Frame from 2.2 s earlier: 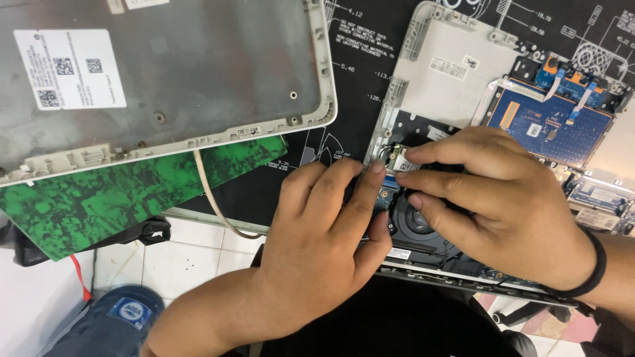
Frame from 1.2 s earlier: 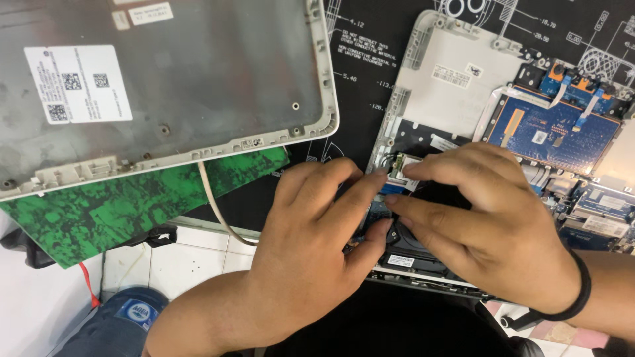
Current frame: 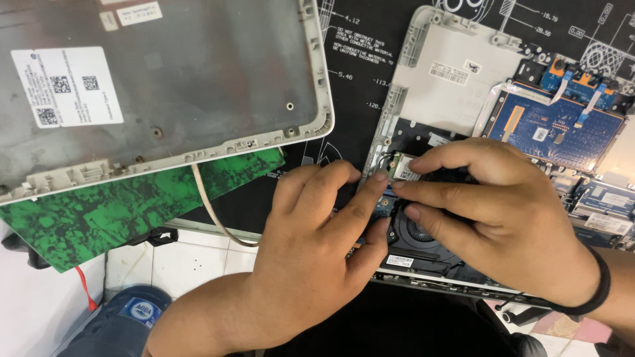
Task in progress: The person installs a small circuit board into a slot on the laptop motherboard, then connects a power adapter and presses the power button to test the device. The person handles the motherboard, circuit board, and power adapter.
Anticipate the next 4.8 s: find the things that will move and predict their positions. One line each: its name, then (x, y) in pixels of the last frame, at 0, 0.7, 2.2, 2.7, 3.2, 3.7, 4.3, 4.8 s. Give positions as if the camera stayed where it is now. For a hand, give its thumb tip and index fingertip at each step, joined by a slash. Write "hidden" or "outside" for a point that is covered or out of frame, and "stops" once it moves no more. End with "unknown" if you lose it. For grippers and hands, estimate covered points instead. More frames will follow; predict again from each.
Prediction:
right hand: (412, 215)/(403, 188) (416, 211)/(405, 188) (434, 201)/(412, 178) (436, 181)/(409, 168) (433, 185)/(408, 168) (433, 190)/(408, 170) (425, 189)/(403, 176) (429, 196)/(404, 176)

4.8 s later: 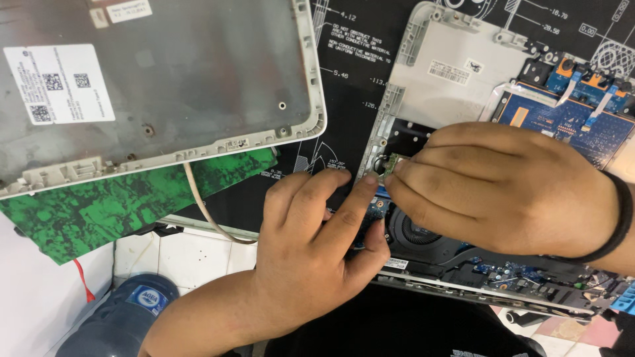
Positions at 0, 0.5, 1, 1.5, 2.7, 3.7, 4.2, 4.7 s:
small circuit board with white label: (395, 165) (396, 165) (395, 165) (397, 166) (400, 168) (399, 170) (398, 172) (403, 189)
left hand: (377, 227)/(372, 182) (376, 223)/(373, 182) (378, 223)/(374, 181) (379, 225)/(374, 181) (378, 227)/(374, 183) (379, 227)/(375, 181) (377, 227)/(375, 183) (371, 229)/(379, 203)
right hand: (421, 198)/(396, 178) (415, 196)/(394, 177) (420, 201)/(394, 180) (427, 207)/(398, 181) (412, 218)/(395, 190) (403, 232)/(386, 204) (397, 234)/(385, 195) (430, 254)/(426, 199)

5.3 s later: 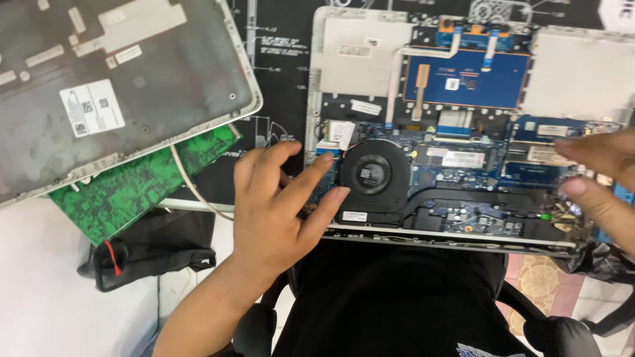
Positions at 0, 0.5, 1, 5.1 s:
black power adapter plug with cable: hidden (602, 249) outside hidden
left hand: (343, 190)/(327, 158) (331, 195)/(314, 164) (313, 193)/(301, 163) unknown
right hand: (566, 182)/(566, 152) outside outside (556, 238)/(569, 223)

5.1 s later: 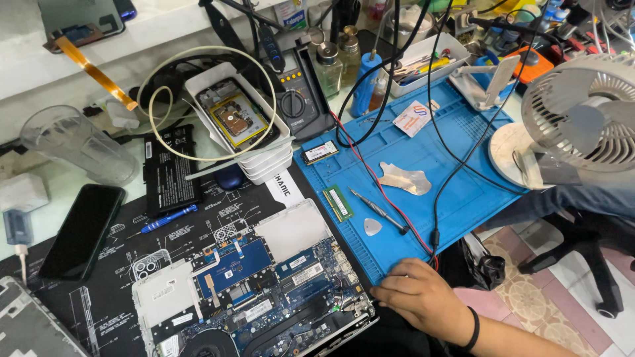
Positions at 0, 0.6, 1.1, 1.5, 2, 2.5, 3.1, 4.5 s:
black power adapter plug with cable: hidden hidden (381, 296) (381, 297) (382, 291) (383, 285) (402, 235) (377, 238)
right hand: (381, 305)/(373, 291) (378, 309)/(371, 296) (389, 307)/(382, 296) (389, 306)/(382, 293) (394, 306)/(388, 300) (399, 304)/(395, 300) (397, 242)/(396, 235) (375, 306)/(374, 296)

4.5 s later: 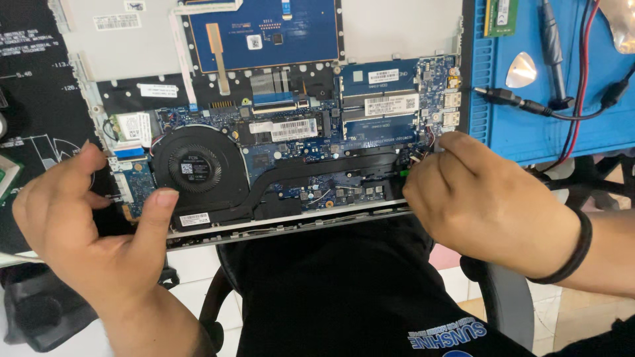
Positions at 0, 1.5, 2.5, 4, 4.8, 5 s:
right hand: (435, 184)/(439, 172) (441, 185)/(441, 174) (451, 181)/(455, 162) (432, 179)/(438, 170) (418, 197)/(431, 185) (421, 181)/(429, 169)

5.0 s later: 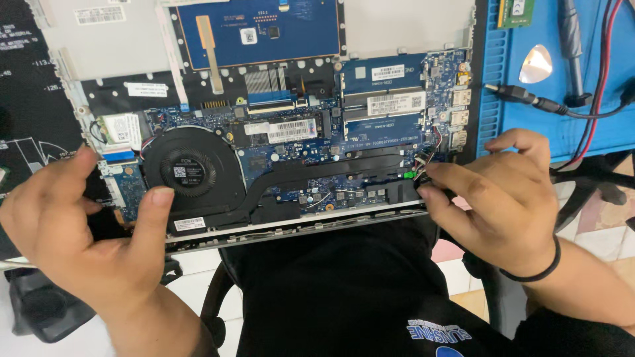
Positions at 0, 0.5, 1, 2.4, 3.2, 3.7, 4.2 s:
open laptop with exposed motherboard: (270, 101) (269, 100) (271, 97) (281, 103) (287, 101) (277, 92) (277, 92)
black power adapter plug with cable: (514, 93) (514, 93) (514, 93) (480, 183) (457, 184) hidden hidden
left hand: (171, 202)/(98, 172) (169, 198)/(99, 173) (155, 211)/(91, 183) (139, 205)/(81, 181) (115, 203)/(87, 175) unknown
right hand: (426, 184)/(434, 172) (438, 190)/(438, 181) (441, 197)/(486, 151) (486, 183)/(483, 177) (458, 191)/(452, 175) (421, 168)/(424, 155) (435, 182)/(434, 170)

